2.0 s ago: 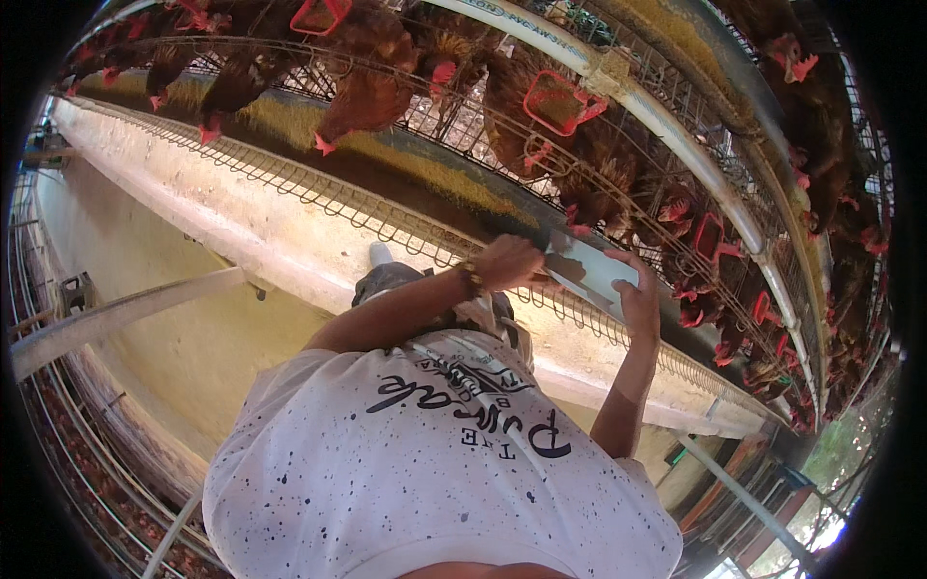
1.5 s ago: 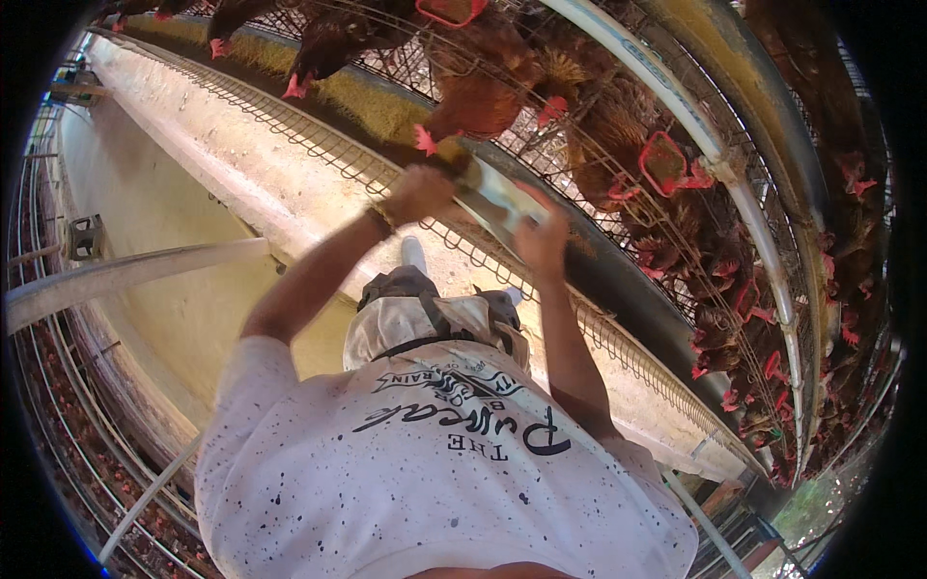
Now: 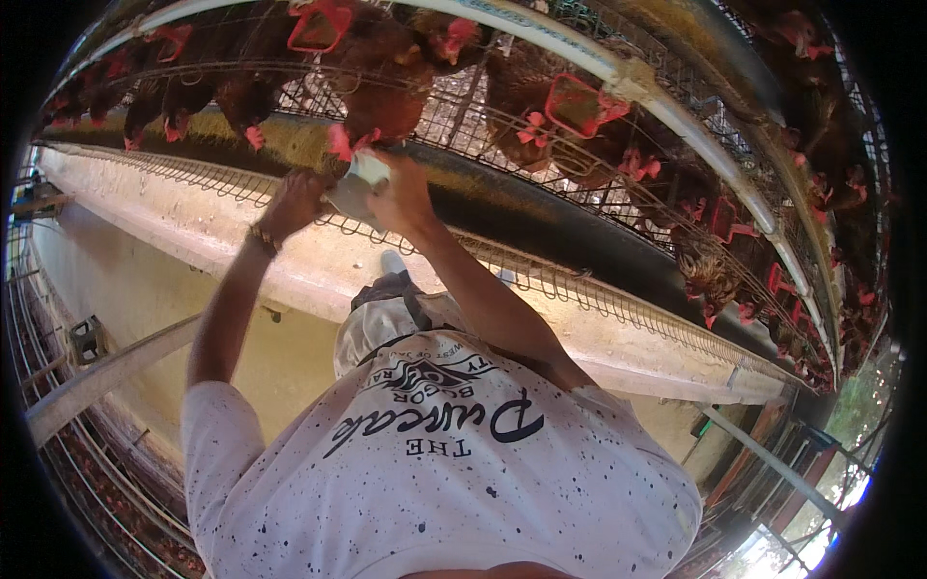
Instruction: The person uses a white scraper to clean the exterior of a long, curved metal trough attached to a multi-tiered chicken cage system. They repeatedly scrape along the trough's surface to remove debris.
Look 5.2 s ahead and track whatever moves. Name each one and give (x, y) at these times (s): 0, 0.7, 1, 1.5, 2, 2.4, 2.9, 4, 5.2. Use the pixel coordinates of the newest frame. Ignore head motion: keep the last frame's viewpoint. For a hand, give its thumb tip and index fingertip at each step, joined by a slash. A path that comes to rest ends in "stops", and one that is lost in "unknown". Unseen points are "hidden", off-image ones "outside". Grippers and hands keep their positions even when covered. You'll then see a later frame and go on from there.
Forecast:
white curved plastic scraper: (358, 185) (542, 241) (400, 191) (474, 226) (485, 202) (292, 171) (329, 181) (214, 157) (231, 146)
left hand: (344, 208)/(345, 179) (538, 276)/(518, 249) (390, 220)/(389, 198) (453, 253)/(447, 223) (452, 237)/(424, 213) (289, 189)/(288, 160) (301, 220)/(307, 187) (211, 182)/(215, 142) (203, 167)/(208, 152)
right hand: (383, 190)/(374, 159) (568, 240)/(549, 210) (414, 191)/(397, 159) (500, 226)/(493, 199) (503, 205)/(502, 189) (296, 161)/(298, 144) (349, 182)/(349, 161) (227, 159)/(231, 136) (243, 146)/(249, 134)

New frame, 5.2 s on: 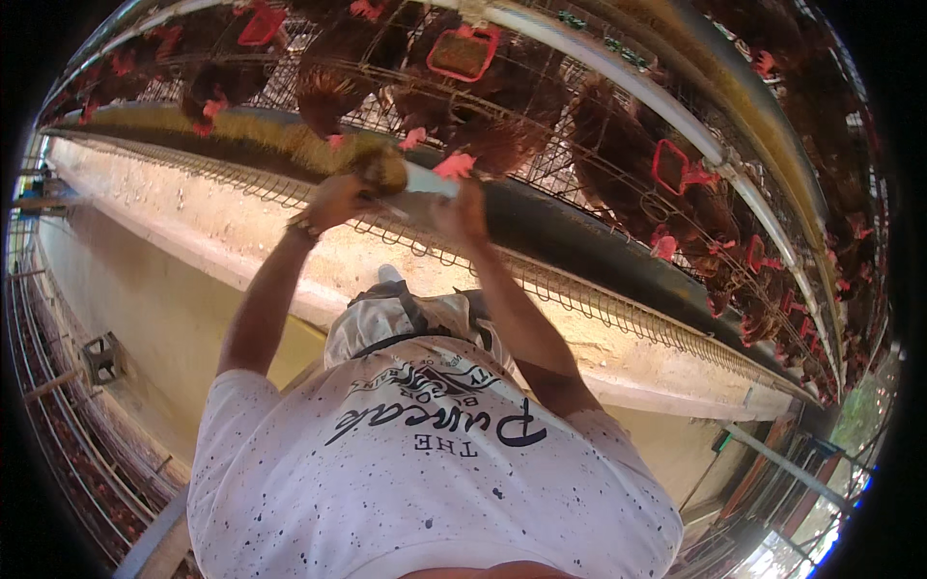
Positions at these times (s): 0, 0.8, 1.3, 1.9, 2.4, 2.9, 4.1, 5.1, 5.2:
white curved plastic scraper: (420, 194) (600, 255) (388, 190) (604, 255) (397, 190) (618, 279) (339, 163) (227, 204) (265, 192)
brown clump of feed debris: hidden hidden hidden hidden hidden hidden (254, 139) (232, 216) (236, 224)
left hand: (387, 214)/(385, 194) (579, 279)/(566, 265) (362, 205)/(355, 188) (564, 276)/(566, 266) (353, 201)/(348, 191) (575, 288)/(565, 282) (282, 142)/(277, 158) (198, 235)/(221, 224) (206, 243)/(223, 243)
right hand: (440, 199)/(445, 185) (623, 258)/(622, 244) (414, 188)/(420, 174) (627, 258)/(627, 251) (423, 190)/(428, 171) (642, 286)/(647, 270) (355, 158)/(366, 141) (241, 189)/(233, 176) (285, 177)/(282, 163)

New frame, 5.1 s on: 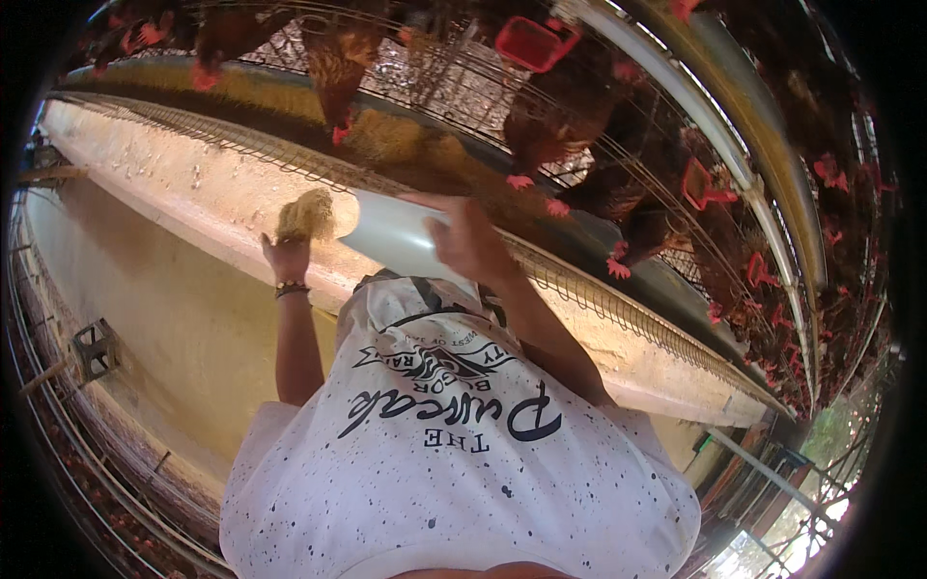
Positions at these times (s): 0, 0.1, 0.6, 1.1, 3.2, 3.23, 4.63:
white curved plastic scraper: (403, 236) (474, 237) (617, 274) (474, 197) (626, 269) (628, 271) (569, 241)
left hand: (262, 238)/(287, 224) (269, 246)/(284, 245) (327, 227)/(304, 223) (376, 186)/(364, 152) (588, 283)/(569, 274) (591, 284)/(570, 275) (551, 256)/(532, 239)
right hand: (431, 223)/(408, 200) (513, 230)/(496, 207) (637, 282)/(642, 266) (504, 196)/(498, 167) (647, 273)/(650, 256) (647, 276)/(649, 259) (590, 248)/(591, 242)

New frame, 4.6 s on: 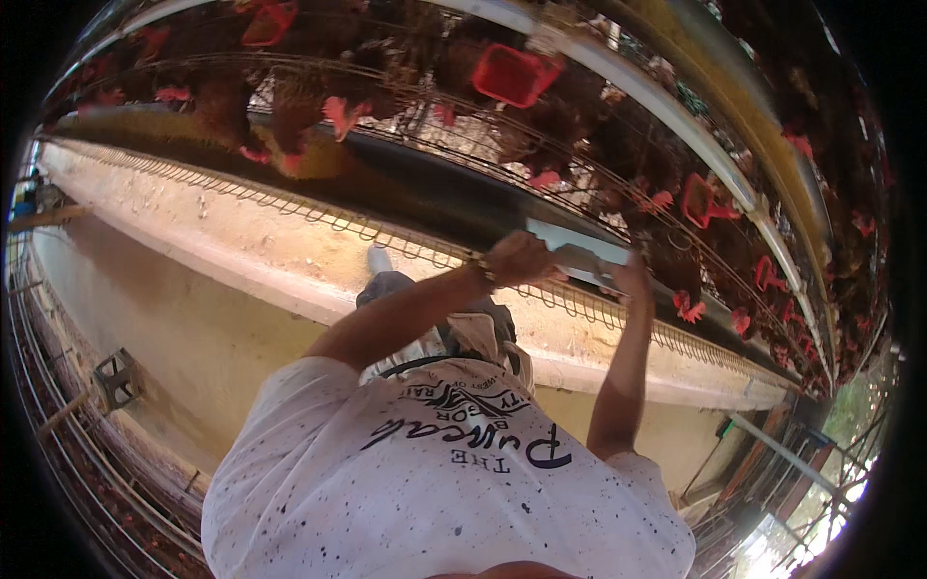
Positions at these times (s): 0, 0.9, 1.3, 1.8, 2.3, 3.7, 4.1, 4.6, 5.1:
white curved plastic scraper: (577, 258) (500, 226) (453, 203) (226, 151) (406, 200) (360, 178) (202, 162) (370, 206) (214, 151)
left hand: (557, 278)/(538, 261) (452, 254)/(446, 236) (400, 223)/(387, 205) (205, 177)/(202, 159) (385, 235)/(374, 214) (346, 228)/(354, 189) (218, 200)/(209, 153) (355, 247)/(365, 203) (232, 180)/(231, 160)
right hand: (597, 264)/(598, 257) (527, 231)/(534, 209) (464, 204)/(478, 195) (240, 155)/(250, 141) (429, 202)/(414, 169) (383, 172)/(384, 147) (217, 160)/(207, 130) (396, 216)/(386, 175) (230, 148)/(219, 123)

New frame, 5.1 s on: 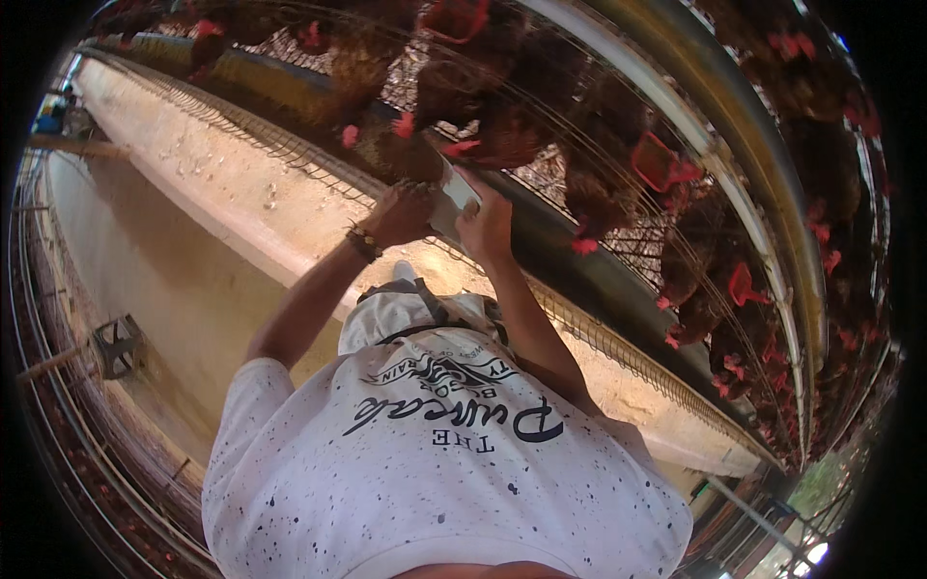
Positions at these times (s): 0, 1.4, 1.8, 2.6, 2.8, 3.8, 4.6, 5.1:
white curved plastic scraper: (452, 203) (389, 146) (420, 167) (381, 259) (525, 261) (322, 137) (520, 241) (327, 141)
brown clump of feed debris: hidden hidden hidden (318, 233) (335, 246) hidden hidden hidden
left hand: (441, 233)/(438, 206) (352, 121)/(349, 108) (320, 126)/(326, 120) (277, 242)/(297, 225) (321, 266)/(313, 272) (267, 281)/(269, 282) (300, 223)/(319, 211) (250, 174)/(259, 159)
right hand: (480, 211)/(468, 173) (417, 146)/(430, 119) (433, 177)/(433, 160) (416, 262)/(395, 226) (559, 280)/(549, 240) (343, 153)/(342, 117) (549, 252)/(564, 237) (343, 145)/(366, 128)

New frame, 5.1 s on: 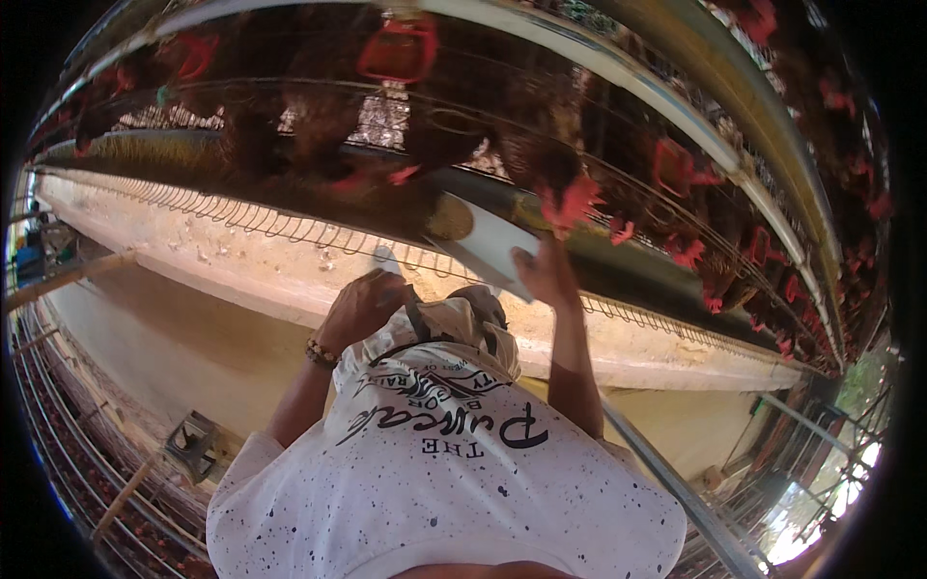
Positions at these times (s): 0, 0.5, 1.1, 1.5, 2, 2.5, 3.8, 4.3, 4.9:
white curved plastic scraper: (487, 243) (428, 222) (648, 289) (584, 251) (381, 228) (555, 268) (506, 246) (341, 187) (386, 220)
left hand: (402, 298)/(403, 277) (377, 237)/(382, 216) (616, 304)/(594, 298) (544, 277)/(525, 270) (335, 227)/(331, 213) (521, 287)/(513, 269) (495, 292)/(506, 250) (356, 218)/(343, 187) (363, 257)/(370, 219)
right hand: (514, 250)/(527, 224) (459, 220)/(462, 189) (672, 288)/(672, 278) (607, 249)/(616, 238) (412, 238)/(438, 218) (581, 268)/(587, 247) (535, 252)/(529, 225) (351, 189)/(340, 163) (415, 216)/(401, 185)

